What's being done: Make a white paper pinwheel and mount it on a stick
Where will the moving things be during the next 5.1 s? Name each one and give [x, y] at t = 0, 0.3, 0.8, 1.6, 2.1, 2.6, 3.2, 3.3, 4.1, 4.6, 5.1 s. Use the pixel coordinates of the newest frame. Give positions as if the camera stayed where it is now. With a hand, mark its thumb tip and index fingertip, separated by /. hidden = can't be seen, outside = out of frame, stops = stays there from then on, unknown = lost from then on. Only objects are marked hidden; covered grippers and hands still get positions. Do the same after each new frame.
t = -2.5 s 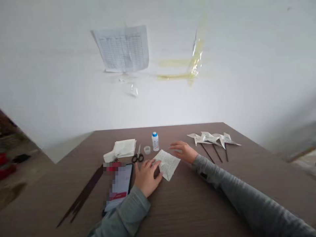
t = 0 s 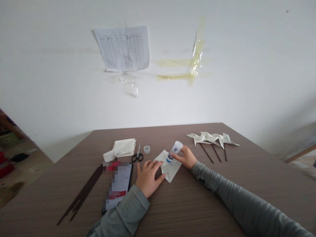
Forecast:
white glue bottle with blue top: [174, 151] [173, 152] [169, 154] [172, 150] [175, 147] [176, 146] [176, 145] [177, 145] [166, 140] [154, 142] [154, 143]
white paper square for pinwheel: [168, 165] [169, 166] [169, 167] [169, 165] [168, 165] [169, 165] [168, 166] [168, 165] [163, 166] stops
left hand: [160, 175]/[163, 164] [160, 175]/[162, 165] [161, 174]/[162, 165] [161, 174]/[162, 165] [160, 175]/[162, 165] [161, 175]/[163, 165] [161, 175]/[162, 165] [161, 175]/[162, 165] [155, 176]/[157, 166] stops
right hand: [168, 153]/[172, 155] [166, 155]/[171, 157] [163, 158]/[170, 159] [165, 154]/[170, 154] [177, 150]/[169, 141] unknown

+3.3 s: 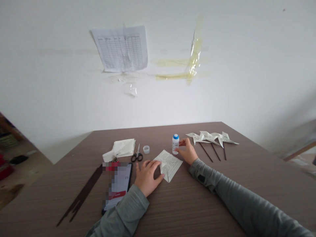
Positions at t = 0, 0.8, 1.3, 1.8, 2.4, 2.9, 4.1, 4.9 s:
white glue bottle with blue top: [176, 144] [166, 140] [153, 142] stops
white paper square for pinwheel: [168, 165] [163, 166] [161, 167] [161, 166] [167, 165] stops
left hand: [160, 175]/[162, 165] [154, 176]/[156, 166] [152, 177]/[154, 166] [152, 176]/[154, 166] [160, 176]/[162, 166] stops
right hand: [174, 149]/[180, 144] [163, 147]/[165, 141] [152, 149]/[154, 144] [157, 148]/[158, 145] [174, 155]/[172, 159] [172, 169]/[173, 170] [171, 177]/[170, 173] [171, 170]/[171, 174]

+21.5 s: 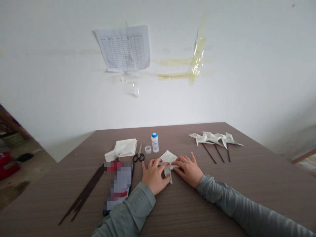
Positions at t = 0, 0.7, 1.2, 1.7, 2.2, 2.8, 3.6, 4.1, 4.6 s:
left hand: [167, 175]/[170, 165] [166, 175]/[170, 164] [166, 175]/[169, 163] [166, 175]/[169, 164] [164, 175]/[167, 158] [159, 175]/[165, 158] [167, 175]/[168, 164] stops
right hand: [175, 167]/[168, 167] [173, 167]/[167, 166] [173, 167]/[167, 166] [174, 167]/[167, 165] [176, 166]/[171, 164] [181, 166]/[170, 163] [177, 169]/[171, 166] [177, 168]/[173, 165] [181, 164]/[174, 163]

